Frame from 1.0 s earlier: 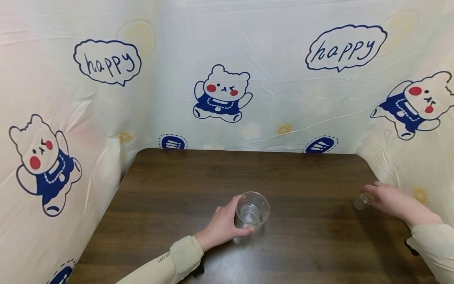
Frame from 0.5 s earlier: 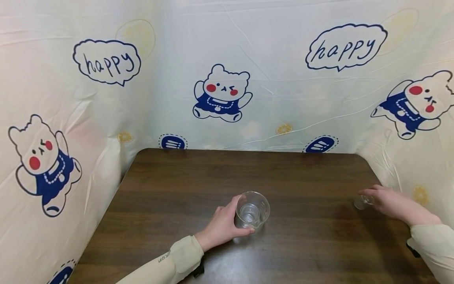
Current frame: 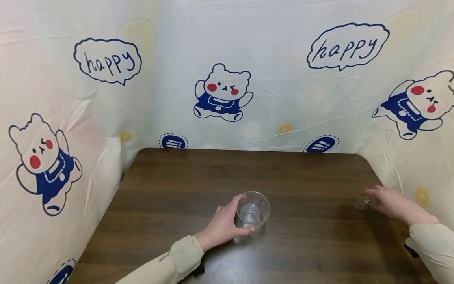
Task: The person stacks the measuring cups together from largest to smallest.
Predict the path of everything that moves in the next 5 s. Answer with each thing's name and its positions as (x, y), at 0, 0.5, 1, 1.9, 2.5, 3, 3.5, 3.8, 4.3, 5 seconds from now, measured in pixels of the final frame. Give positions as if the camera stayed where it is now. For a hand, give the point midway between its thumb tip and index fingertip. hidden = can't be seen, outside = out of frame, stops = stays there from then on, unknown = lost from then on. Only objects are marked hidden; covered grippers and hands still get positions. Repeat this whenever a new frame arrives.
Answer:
small clear measuring cup: (363, 202) (363, 203) (364, 204) (360, 203) (359, 203) (359, 203) (358, 202) (356, 198) (349, 196) (340, 195)
right hand: (363, 202) (360, 201) (364, 203) (359, 202) (359, 202) (357, 201) (355, 201) (353, 199) (346, 197) (335, 195)

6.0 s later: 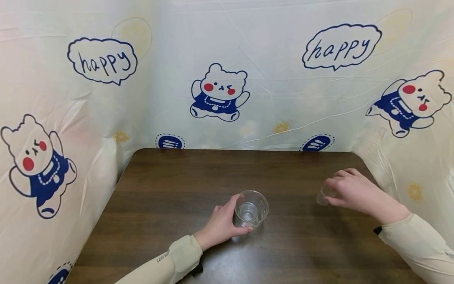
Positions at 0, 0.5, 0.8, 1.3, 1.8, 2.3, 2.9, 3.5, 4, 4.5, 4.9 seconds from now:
small clear measuring cup: (325, 195) (319, 196) (313, 195) (306, 196) (297, 196) (288, 194) (276, 193) (265, 193) (258, 199) (252, 204) (249, 206)
right hand: (320, 196) (315, 196) (310, 196) (302, 196) (293, 195) (283, 193) (270, 192) (260, 194) (253, 198) (247, 203) (245, 206)

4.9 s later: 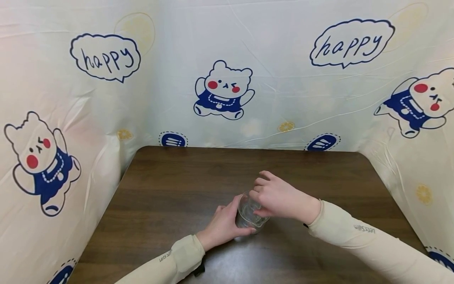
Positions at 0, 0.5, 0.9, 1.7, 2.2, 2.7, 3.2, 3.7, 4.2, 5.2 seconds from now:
right hand: (248, 206) (247, 207) (246, 208) (244, 209) (244, 210) (243, 210) (244, 209) (244, 208) (247, 206) (276, 192)

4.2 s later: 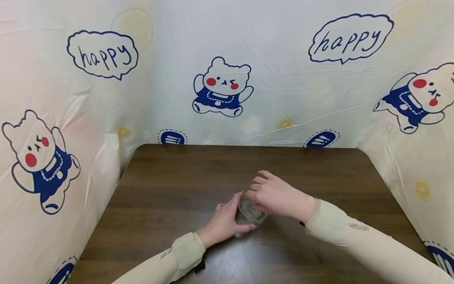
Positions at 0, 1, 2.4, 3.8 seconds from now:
right hand: (247, 203) (275, 189) (289, 189) (286, 194)

